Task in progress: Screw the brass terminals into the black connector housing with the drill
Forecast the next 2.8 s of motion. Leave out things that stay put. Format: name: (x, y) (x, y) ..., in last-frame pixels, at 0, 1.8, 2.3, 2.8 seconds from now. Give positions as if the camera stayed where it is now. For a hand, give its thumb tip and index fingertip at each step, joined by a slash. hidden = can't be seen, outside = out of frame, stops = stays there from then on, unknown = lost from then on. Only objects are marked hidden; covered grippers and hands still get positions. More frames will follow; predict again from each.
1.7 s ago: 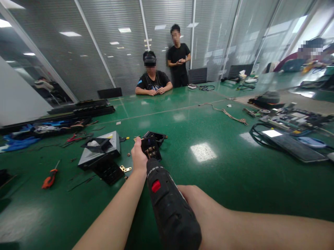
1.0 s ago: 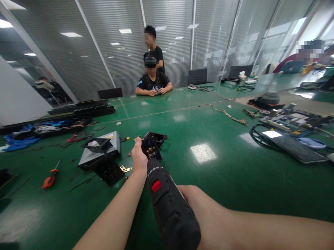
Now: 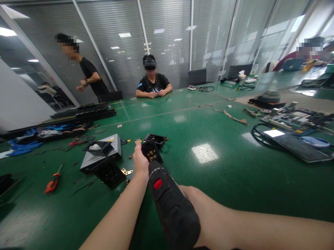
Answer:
right hand: outside/(168, 218) outside/(176, 238) outside/(167, 234) outside/(172, 234)

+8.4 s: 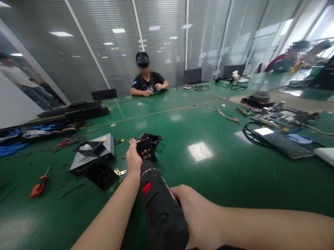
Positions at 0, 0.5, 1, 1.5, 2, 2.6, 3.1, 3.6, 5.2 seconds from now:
black cordless drill with red switch: (160, 203) (161, 204) (161, 203) (161, 204) (161, 204) (161, 205) (161, 207) (161, 211) (160, 211)
right hand: outside/(169, 233) outside/(167, 233) outside/(164, 231) outside/(162, 230) outside/(158, 224) outside/(160, 229) outside/(157, 231) outside/(154, 236) outside/(152, 240)

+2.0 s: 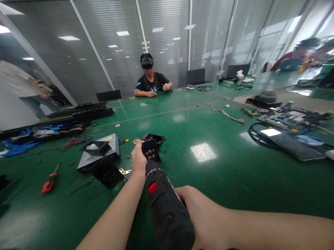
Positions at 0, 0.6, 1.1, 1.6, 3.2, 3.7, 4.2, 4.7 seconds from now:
black cordless drill with red switch: (166, 203) (166, 204) (166, 206) (166, 210) stops
right hand: outside/(163, 223) outside/(165, 228) outside/(163, 229) outside/(159, 234) outside/(158, 238) stops

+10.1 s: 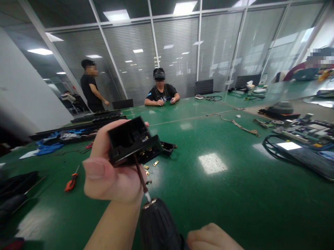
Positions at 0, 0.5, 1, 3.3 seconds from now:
black connector housing with brass terminals: (135, 142) (150, 139) (160, 147) (161, 149)
left hand: (77, 145)/(136, 133) (126, 120)/(144, 122) (147, 131)/(156, 136) (148, 135)/(156, 138)

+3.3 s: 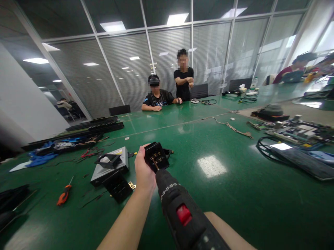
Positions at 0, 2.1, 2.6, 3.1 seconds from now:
black cordless drill with red switch: hidden (183, 208) (177, 203) (173, 200)

